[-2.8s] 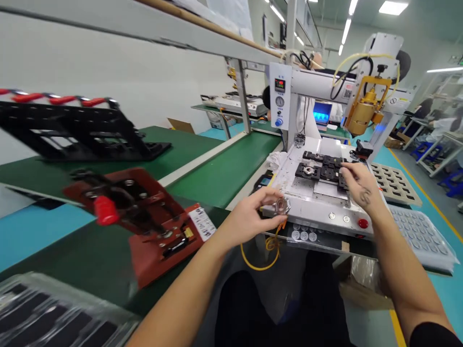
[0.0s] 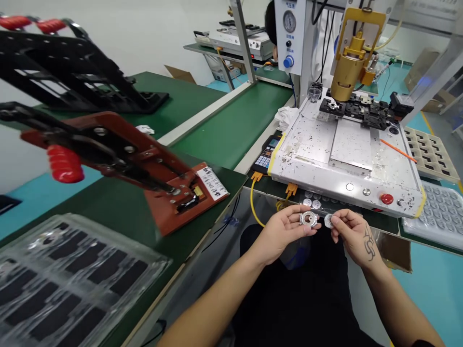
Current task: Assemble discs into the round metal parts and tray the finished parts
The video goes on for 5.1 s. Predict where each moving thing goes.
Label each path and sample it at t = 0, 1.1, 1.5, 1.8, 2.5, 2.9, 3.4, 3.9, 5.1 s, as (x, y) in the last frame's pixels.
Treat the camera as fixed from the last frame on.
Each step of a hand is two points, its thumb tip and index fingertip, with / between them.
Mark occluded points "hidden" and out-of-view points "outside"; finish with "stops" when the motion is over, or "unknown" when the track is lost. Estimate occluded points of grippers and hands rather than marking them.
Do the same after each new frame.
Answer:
round metal watch case: (309, 220) (302, 230) (303, 230) (304, 230) (303, 222) (292, 228) (280, 237) (277, 244) (117, 295)
small silver disc: (328, 221) (302, 230) (303, 230) (304, 230) (304, 222) (292, 228) (280, 237) (277, 243) (114, 294)
red-handled toggle press lever: (65, 164) (65, 164) (65, 164) (65, 164) (65, 164) (65, 164) (65, 164) (65, 164) (37, 161)
left hand: (313, 228)/(310, 211) (306, 229)/(314, 214) (308, 229)/(315, 214) (309, 230)/(315, 215) (302, 228)/(300, 201) (299, 226)/(300, 222) (296, 229)/(293, 230) (295, 233)/(291, 235) (100, 174)/(107, 201)
right hand: (332, 219)/(332, 222) (315, 225)/(318, 233) (315, 225)/(319, 233) (315, 225)/(319, 232) (309, 222)/(311, 222) (299, 224)/(300, 220) (294, 227)/(296, 227) (296, 230)/(296, 229) (239, 223)/(230, 202)

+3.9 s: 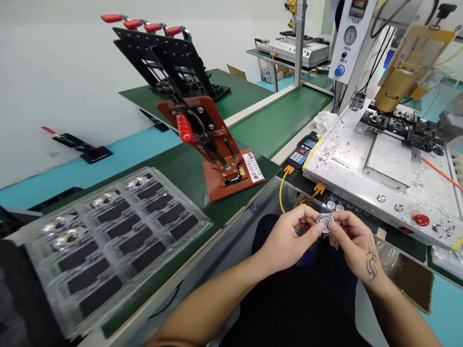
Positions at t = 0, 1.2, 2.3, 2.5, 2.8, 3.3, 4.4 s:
round metal watch case: (325, 224) (272, 197) (253, 180) (244, 173) (225, 174) (216, 182) (216, 182)
round metal watch case: (233, 177) (233, 177) (231, 174) (228, 174) (193, 184) (45, 219) (167, 224)
small silver disc: (325, 223) (243, 214) (238, 187) (229, 177) (211, 177) (189, 185) hidden
left hand: (329, 224)/(322, 226) (222, 137)/(212, 158) (239, 172)/(235, 171) (240, 176)/(236, 173) (200, 193)/(199, 183) (69, 230)/(68, 206) (166, 239)/(164, 213)
right hand: (329, 222)/(326, 223) (283, 202)/(281, 182) (256, 182)/(258, 172) (247, 177)/(252, 169) (233, 180)/(236, 173) unknown

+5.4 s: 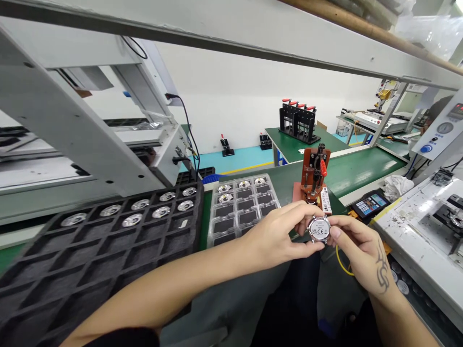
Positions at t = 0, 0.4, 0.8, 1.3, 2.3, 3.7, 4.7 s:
round metal watch case: (319, 228) (320, 230) (320, 231) (319, 232) (318, 233) (331, 229) (342, 231)
left hand: (320, 244)/(322, 222) (321, 247)/(323, 223) (324, 251)/(323, 225) (326, 252)/(323, 226) (325, 256)/(323, 226) (332, 229)/(328, 226) (342, 237)/(330, 237)
right hand: (330, 230)/(324, 223) (330, 231)/(324, 225) (329, 232)/(323, 227) (330, 232)/(323, 226) (330, 234)/(322, 229) (337, 237)/(330, 220) (348, 225)/(342, 226)

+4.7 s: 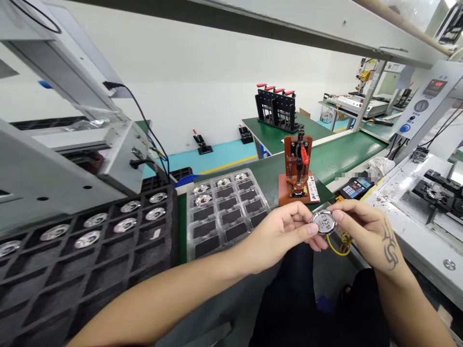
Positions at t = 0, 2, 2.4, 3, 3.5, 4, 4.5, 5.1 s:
round metal watch case: (323, 222) hidden hidden outside hidden hidden hidden hidden
round metal watch case: (435, 193) (435, 193) (435, 193) (435, 193) (435, 193) (435, 193) (428, 183) (425, 168)
round metal watch case: (203, 200) (203, 200) (203, 200) (275, 211) (368, 223) outside outside (422, 190)
left hand: (325, 226)/(313, 228) (54, 237)/(41, 240) (95, 227)/(88, 226) (230, 190)/(227, 191) (377, 226)/(374, 231) (431, 200)/(441, 176) (427, 196)/(429, 189) (429, 179)/(428, 167)

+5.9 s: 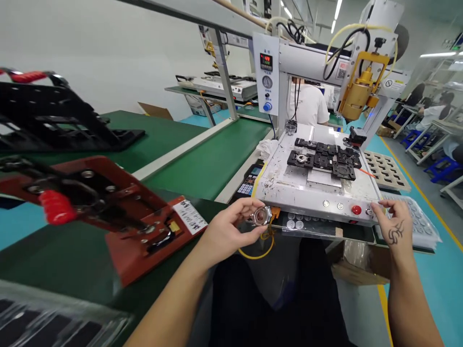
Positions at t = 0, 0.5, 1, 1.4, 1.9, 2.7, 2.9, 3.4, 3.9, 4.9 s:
round metal watch case: (261, 216) (296, 234) (294, 241) (295, 239) (294, 241) (287, 250) (287, 251) (288, 254) (290, 255) (283, 243)
small silver disc: hidden hidden hidden hidden (318, 237) (305, 247) (302, 246) (288, 254) (288, 255) (282, 243)
left hand: (267, 225)/(262, 206) (297, 246)/(301, 233) (294, 252)/(297, 238) (296, 249)/(298, 236) (300, 252)/(296, 235) (282, 249)/(290, 236) (282, 251)/(290, 237) (285, 253)/(292, 238) (288, 254)/(294, 239) (282, 251)/(277, 232)
right hand: (374, 201)/(379, 203) (311, 231)/(300, 227) (301, 232)/(297, 228) (311, 249)/(307, 250) (318, 236)/(320, 236) (307, 242)/(311, 250) (304, 241)/(307, 250) (292, 248)/(298, 257) (293, 249)/(300, 257) (285, 240)/(288, 242)

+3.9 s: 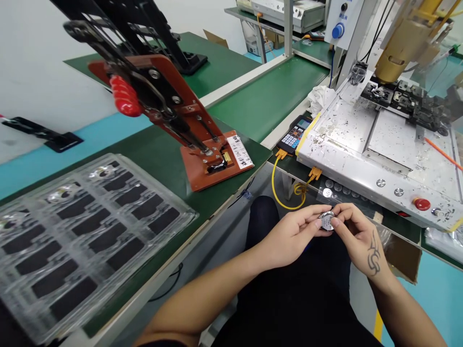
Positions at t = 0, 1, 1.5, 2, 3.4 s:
round metal watch case: (216, 165) (216, 165) (216, 165) (216, 165) (208, 159)
round metal watch case: (327, 222) (324, 208) (314, 213) (294, 203) (237, 150)
small silver disc: (327, 222) (324, 208) (314, 212) (293, 203) (233, 150)
left hand: (330, 222)/(337, 209) (324, 216)/(320, 195) (316, 216)/(314, 213) (283, 198)/(282, 192) (212, 169)/(211, 165)
right hand: (333, 218)/(337, 228) (328, 207)/(328, 209) (317, 213)/(315, 210) (299, 209)/(285, 193) (230, 159)/(231, 152)

